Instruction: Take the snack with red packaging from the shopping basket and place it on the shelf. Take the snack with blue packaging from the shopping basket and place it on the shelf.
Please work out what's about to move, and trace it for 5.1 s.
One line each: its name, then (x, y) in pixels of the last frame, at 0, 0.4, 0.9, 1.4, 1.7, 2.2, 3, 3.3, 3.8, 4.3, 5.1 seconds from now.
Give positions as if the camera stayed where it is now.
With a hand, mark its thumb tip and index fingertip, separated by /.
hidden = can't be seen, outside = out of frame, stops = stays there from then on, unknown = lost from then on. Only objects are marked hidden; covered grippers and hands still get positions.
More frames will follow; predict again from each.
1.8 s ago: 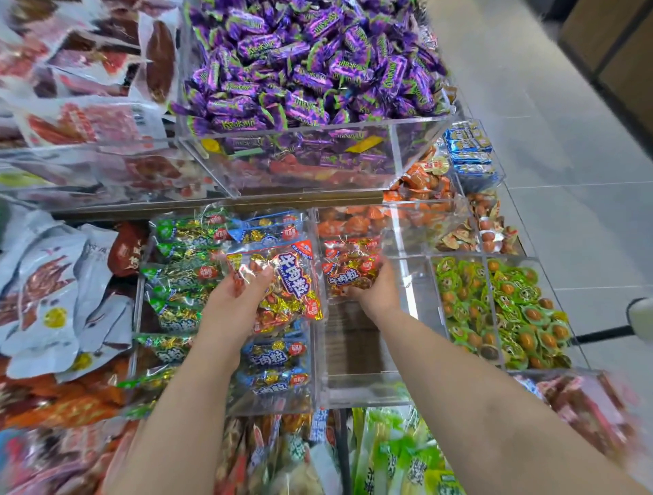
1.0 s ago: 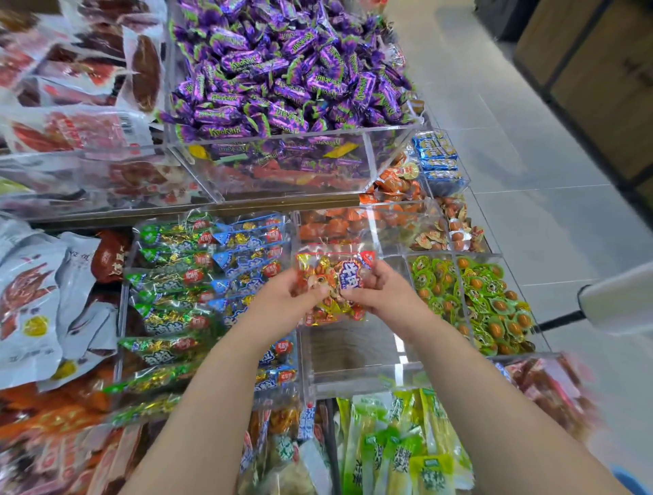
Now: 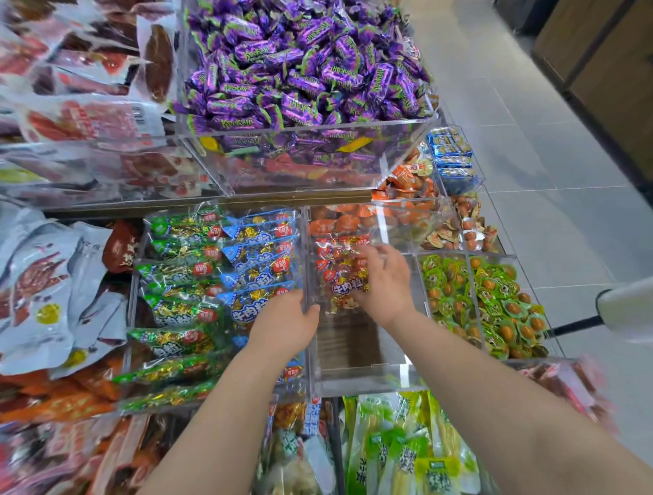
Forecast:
left hand: (317, 298)/(309, 297) (316, 297)/(305, 308) (317, 299)/(315, 305) (316, 309)/(306, 311) (319, 358)/(320, 342) outside outside outside outside outside outside
right hand: (353, 291)/(363, 247) (344, 299)/(371, 273) (327, 293)/(361, 251) (369, 297)/(380, 288) (411, 365)/(411, 361) outside outside outside outside outside outside

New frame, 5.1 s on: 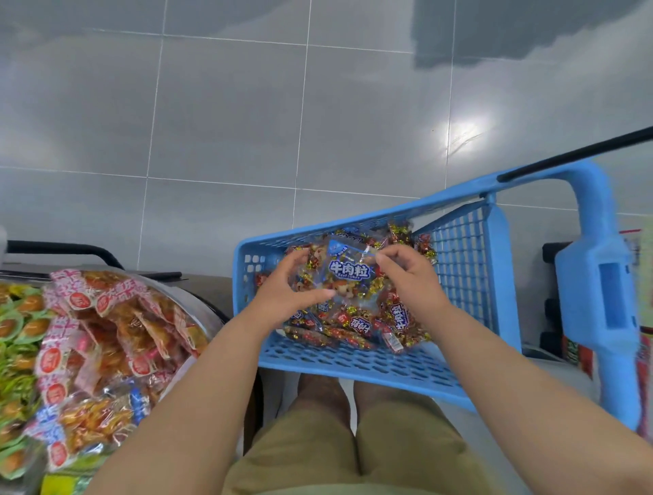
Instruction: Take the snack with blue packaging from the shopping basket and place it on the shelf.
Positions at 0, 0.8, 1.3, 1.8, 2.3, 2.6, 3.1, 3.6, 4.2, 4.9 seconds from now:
blue beef snack packet: (345, 272) (278, 295) (275, 290) (225, 291) (222, 305) (216, 311) (130, 488) outside outside outside
blue beef snack packet: hidden (348, 244) (323, 296) (268, 298) (264, 307) (259, 316) (198, 446) outside outside outside
blue beef snack packet: hidden (330, 278) (328, 273) (326, 269) (321, 272) (330, 285) (296, 408) outside outside outside
left hand: (335, 289)/(316, 250) (281, 292)/(276, 288) (264, 261)/(275, 265) (264, 303)/(251, 287) (260, 312)/(244, 297) (258, 321)/(238, 304) (186, 476)/(142, 456) outside unknown
right hand: (374, 254)/(371, 261) (359, 247)/(364, 248) (328, 263)/(333, 262) (329, 269)/(357, 260) (320, 292)/(345, 267) (340, 299)/(351, 279) (311, 346)/(314, 351) outside outside outside

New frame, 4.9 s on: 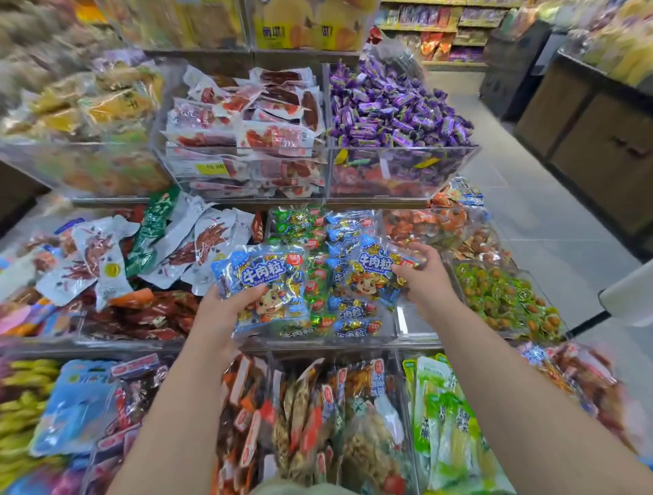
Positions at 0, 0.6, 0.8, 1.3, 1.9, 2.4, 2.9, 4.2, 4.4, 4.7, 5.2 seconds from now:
blue beef snack packet: (223, 276) (217, 270) (217, 269) (225, 269) (277, 263) (277, 266) (281, 269) (386, 278) (386, 284) (362, 299) (357, 307)
blue beef snack packet: (267, 284) (262, 279) (262, 278) (269, 278) (319, 276) (353, 279) (356, 265) stops
blue beef snack packet: (375, 270) (351, 284) (348, 282) (350, 260) (350, 260) (350, 260) (350, 260) hidden hidden hidden hidden
left hand: (265, 289)/(259, 277) (258, 282)/(248, 269) (260, 282)/(251, 270) (264, 283)/(255, 275) (318, 277)/(300, 262) (275, 257)/(271, 258) (280, 263)/(279, 262) (358, 325)/(356, 268) (329, 306)/(348, 271) (310, 309)/(327, 270) (354, 300)/(336, 284)
right hand: (391, 266)/(407, 245) (361, 286)/(362, 251) (356, 299)/(349, 248) (360, 282)/(342, 244) (328, 275)/(339, 255) (365, 286)/(373, 271) (360, 319)/(343, 281) (403, 287)/(407, 259) (400, 293)/(404, 266) (379, 300)/(368, 276) (376, 308)/(372, 300)

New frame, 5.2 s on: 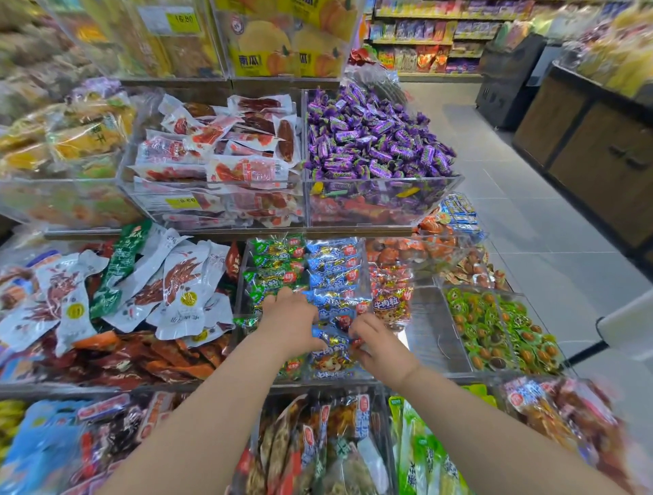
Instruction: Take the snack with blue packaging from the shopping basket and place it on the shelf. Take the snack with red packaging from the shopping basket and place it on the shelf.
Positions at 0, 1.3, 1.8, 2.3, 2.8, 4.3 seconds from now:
left hand: (330, 340)/(313, 321) (351, 349)/(338, 279) (348, 348)/(338, 280) (428, 418)/(432, 417) outside outside
right hand: (355, 347)/(351, 338) (354, 303)/(349, 287) (363, 311)/(365, 294) (487, 468)/(484, 468) outside outside

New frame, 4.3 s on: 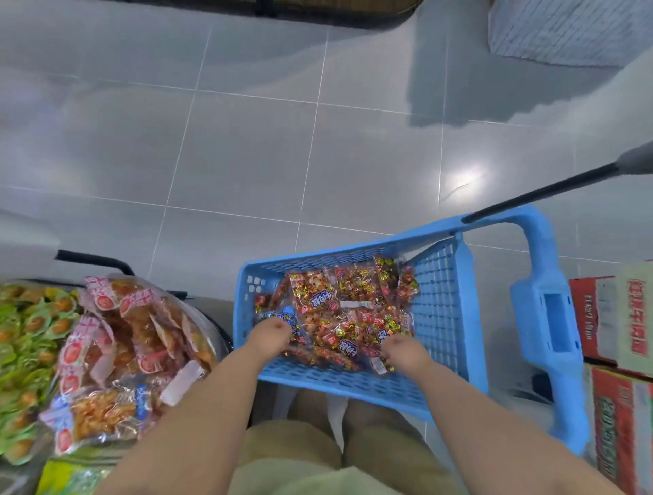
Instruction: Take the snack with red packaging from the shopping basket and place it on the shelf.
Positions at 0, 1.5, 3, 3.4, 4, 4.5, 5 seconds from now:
blue beef snack packet: (287, 322) (318, 316) (299, 305) (282, 308) (269, 316) (244, 379) outside
red beef snack packet: (337, 329) (337, 329) (312, 324) (311, 327) (305, 328) (289, 373) outside
red beef snack packet: (406, 285) (406, 285) (406, 285) (406, 281) (403, 289) (350, 322) outside
left hand: (286, 329)/(286, 338) (326, 311)/(300, 297) (289, 292)/(316, 309) (292, 310)/(279, 307) (283, 319)/(279, 316) (266, 360)/(260, 354) outside
right hand: (389, 348)/(391, 354) (382, 303)/(384, 303) (318, 355)/(308, 326) (371, 286)/(380, 271) (400, 291)/(404, 286) (376, 326)/(363, 316) outside

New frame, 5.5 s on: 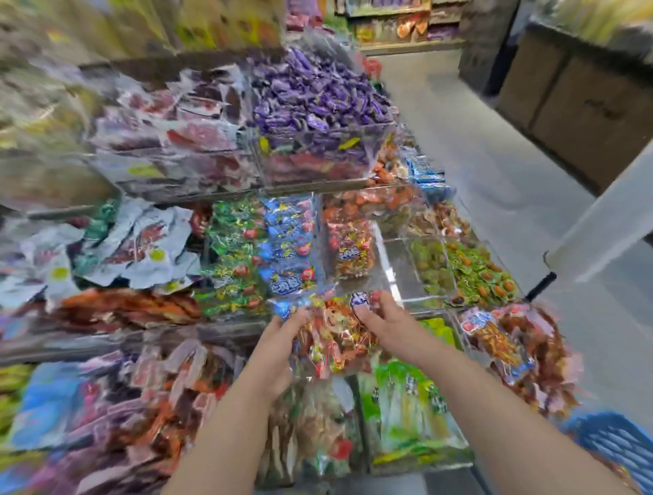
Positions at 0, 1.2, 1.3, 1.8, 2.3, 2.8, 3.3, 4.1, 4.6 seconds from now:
blue beef snack packet: (291, 307) (306, 252) (312, 248) (329, 247) (277, 201) (269, 204) (266, 199) (269, 256) (301, 282)
red beef snack packet: (318, 345) (353, 301) (356, 301) (349, 286) (299, 235) (293, 235) (292, 231) (361, 244) (371, 267)
red beef snack packet: (350, 325) (343, 254) (349, 250) (391, 221) (359, 255) (353, 259) (347, 258) stops
left hand: (305, 307)/(304, 309) (322, 256)/(339, 259) (339, 260)/(346, 256) (339, 276)/(329, 265) (287, 214)/(272, 223) (276, 214)/(265, 227) (272, 211)/(271, 217) (276, 255)/(251, 268) (304, 291)/(295, 276)
right hand: (353, 306)/(357, 301) (343, 252)/(374, 238) (351, 251)/(378, 244) (397, 223)/(388, 226) (359, 259)/(360, 254) (349, 278)/(365, 259) (360, 270)/(392, 254) (366, 248)/(377, 246) (372, 267)/(393, 264)

